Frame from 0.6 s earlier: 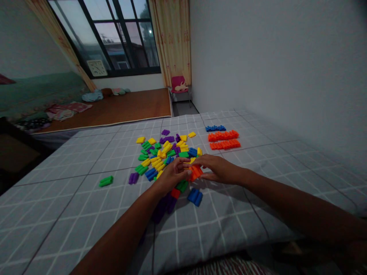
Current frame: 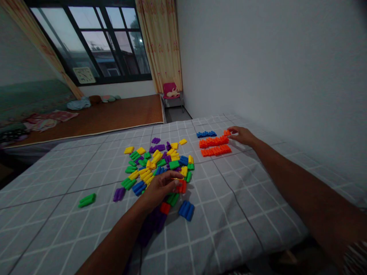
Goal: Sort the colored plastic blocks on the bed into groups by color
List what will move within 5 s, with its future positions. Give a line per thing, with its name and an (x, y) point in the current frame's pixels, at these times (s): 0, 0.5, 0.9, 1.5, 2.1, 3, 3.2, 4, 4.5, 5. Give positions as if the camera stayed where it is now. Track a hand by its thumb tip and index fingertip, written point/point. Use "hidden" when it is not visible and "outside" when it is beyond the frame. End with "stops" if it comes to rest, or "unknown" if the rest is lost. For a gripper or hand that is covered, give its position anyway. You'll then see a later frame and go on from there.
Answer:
orange plastic block: (227, 134) (211, 137) (231, 139) (231, 139) (230, 140) (229, 142) (229, 142) hidden hidden hidden
orange plastic block: (182, 187) (181, 187) (182, 187) (180, 190) (180, 190) (183, 196) (198, 191) (232, 138) stops
left hand: (182, 182)/(183, 179) (182, 183)/(183, 182) (182, 184)/(184, 183) (159, 175)/(162, 171) (132, 188)/(137, 184) (146, 193)/(148, 185) (146, 192)/(148, 185) (147, 191)/(148, 184) (145, 190)/(147, 184) (141, 190)/(144, 185)
right hand: (228, 137)/(227, 132) (215, 137)/(212, 132) (235, 141)/(229, 137) (237, 141)/(230, 136) unknown

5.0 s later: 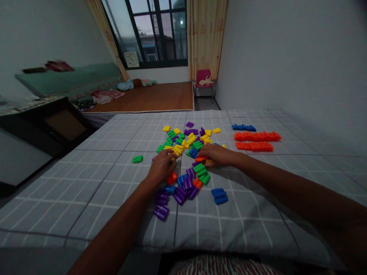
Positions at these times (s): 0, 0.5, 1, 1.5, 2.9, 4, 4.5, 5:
orange plastic block: (200, 160) (225, 152) (264, 163) (281, 143) (275, 147) stops
yellow plastic block: hidden hidden hidden hidden hidden (172, 157) (186, 161) (251, 156)
left hand: (176, 161)/(178, 159) (174, 160)/(178, 158) (174, 156)/(175, 154) (182, 162)/(183, 160) (182, 163)/(183, 161) (168, 161)/(170, 156) (179, 162)/(184, 156) (183, 164)/(187, 162)
right hand: (205, 165)/(200, 160) (224, 153)/(217, 150) (264, 170)/(258, 160) (283, 147)/(278, 139) (276, 150)/(271, 144) (181, 157)/(176, 154) (188, 168)/(179, 155) (247, 161)/(248, 154)

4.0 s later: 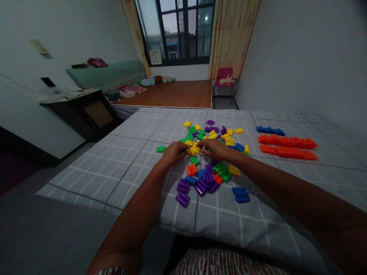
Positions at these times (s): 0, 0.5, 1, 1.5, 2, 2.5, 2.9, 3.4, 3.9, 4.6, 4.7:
yellow plastic block: (194, 150) (209, 155) (278, 160) (274, 162) stops
yellow plastic block: hidden hidden hidden hidden (197, 149) (196, 151) (208, 147) (250, 158) (293, 170) (281, 175) (281, 175)
left hand: (190, 153)/(191, 150) (201, 155)/(205, 151) (205, 158)/(208, 157) (201, 155)/(203, 153) (185, 147)/(188, 146) (186, 149)/(190, 147) (205, 152)/(205, 147) (231, 169)/(235, 162) (216, 159)/(218, 157) (211, 158)/(214, 157) (211, 158)/(214, 157)
right hand: (202, 152)/(197, 148) (211, 162)/(202, 148) (273, 165)/(274, 158) (272, 168)/(270, 161) (260, 159)/(255, 155) (196, 155)/(194, 146) (209, 151)/(207, 150) (253, 160)/(245, 153) (290, 174)/(288, 162) (281, 169)/(279, 160) (279, 166)/(273, 157)

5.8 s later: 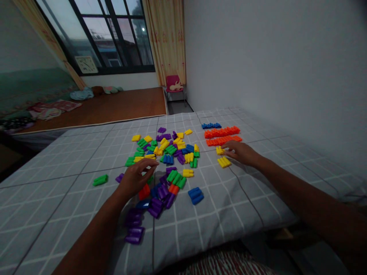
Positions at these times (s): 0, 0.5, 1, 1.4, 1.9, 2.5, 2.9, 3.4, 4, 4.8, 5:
yellow plastic block: (150, 159) (150, 159) (150, 159) (150, 159) (166, 160) (234, 153) (234, 148) (228, 152) stops
yellow plastic block: (140, 160) (140, 160) (140, 160) (142, 164) (143, 168) (142, 166) (141, 166) (142, 164) (160, 161) (240, 160) (237, 160)
left hand: (156, 168)/(159, 166) (152, 167)/(154, 165) (133, 159)/(136, 156) (141, 167)/(144, 160) (141, 167)/(144, 164) (143, 167)/(145, 163) (140, 167)/(141, 163) (134, 167)/(136, 162) (158, 171)/(156, 160) (144, 166)/(145, 162) (145, 166)/(145, 163)
right hand: (225, 154)/(222, 150) (225, 160)/(221, 155) (226, 163)/(223, 157) (166, 164)/(160, 162) (167, 165)/(161, 161) (234, 155)/(232, 150) (235, 155)/(231, 149) (231, 152)/(228, 146) (165, 167)/(161, 160) (239, 157)/(237, 156) (238, 157)/(234, 156)

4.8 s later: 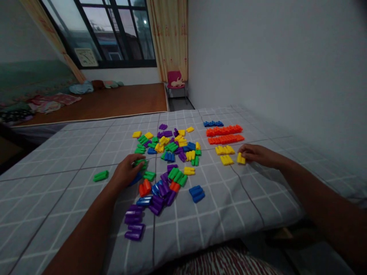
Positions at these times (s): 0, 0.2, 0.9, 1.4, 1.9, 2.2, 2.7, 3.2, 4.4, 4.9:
yellow plastic block: hidden hidden hidden hidden (195, 154) (211, 147) (240, 147) (237, 149) hidden hidden
yellow plastic block: hidden hidden hidden (164, 140) (187, 150) (176, 151) (170, 158) (172, 160) (182, 163) (222, 148)
left hand: (144, 163)/(145, 159) (145, 163)/(145, 159) (144, 164)/(145, 160) (164, 142)/(163, 140) (189, 152)/(190, 148) (177, 150)/(178, 147) (170, 155)/(172, 153) (172, 157)/(173, 153) (181, 171)/(181, 155) (179, 174)/(183, 163)
right hand: (241, 156)/(238, 155) (240, 155)/(236, 155) (240, 159)/(238, 156) (245, 159)/(242, 156) (198, 159)/(192, 149) (213, 154)/(208, 142) (238, 152)/(238, 145) (239, 154)/(236, 147) (216, 160)/(210, 152) (224, 156)/(219, 145)

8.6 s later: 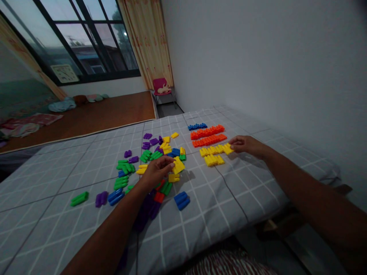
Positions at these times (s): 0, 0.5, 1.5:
yellow plastic block: (220, 160) (220, 160) (224, 174)
yellow plastic block: (228, 148) (228, 156) (226, 160)
right hand: (230, 148)/(229, 145) (231, 155)/(229, 152) (229, 172)/(223, 162)

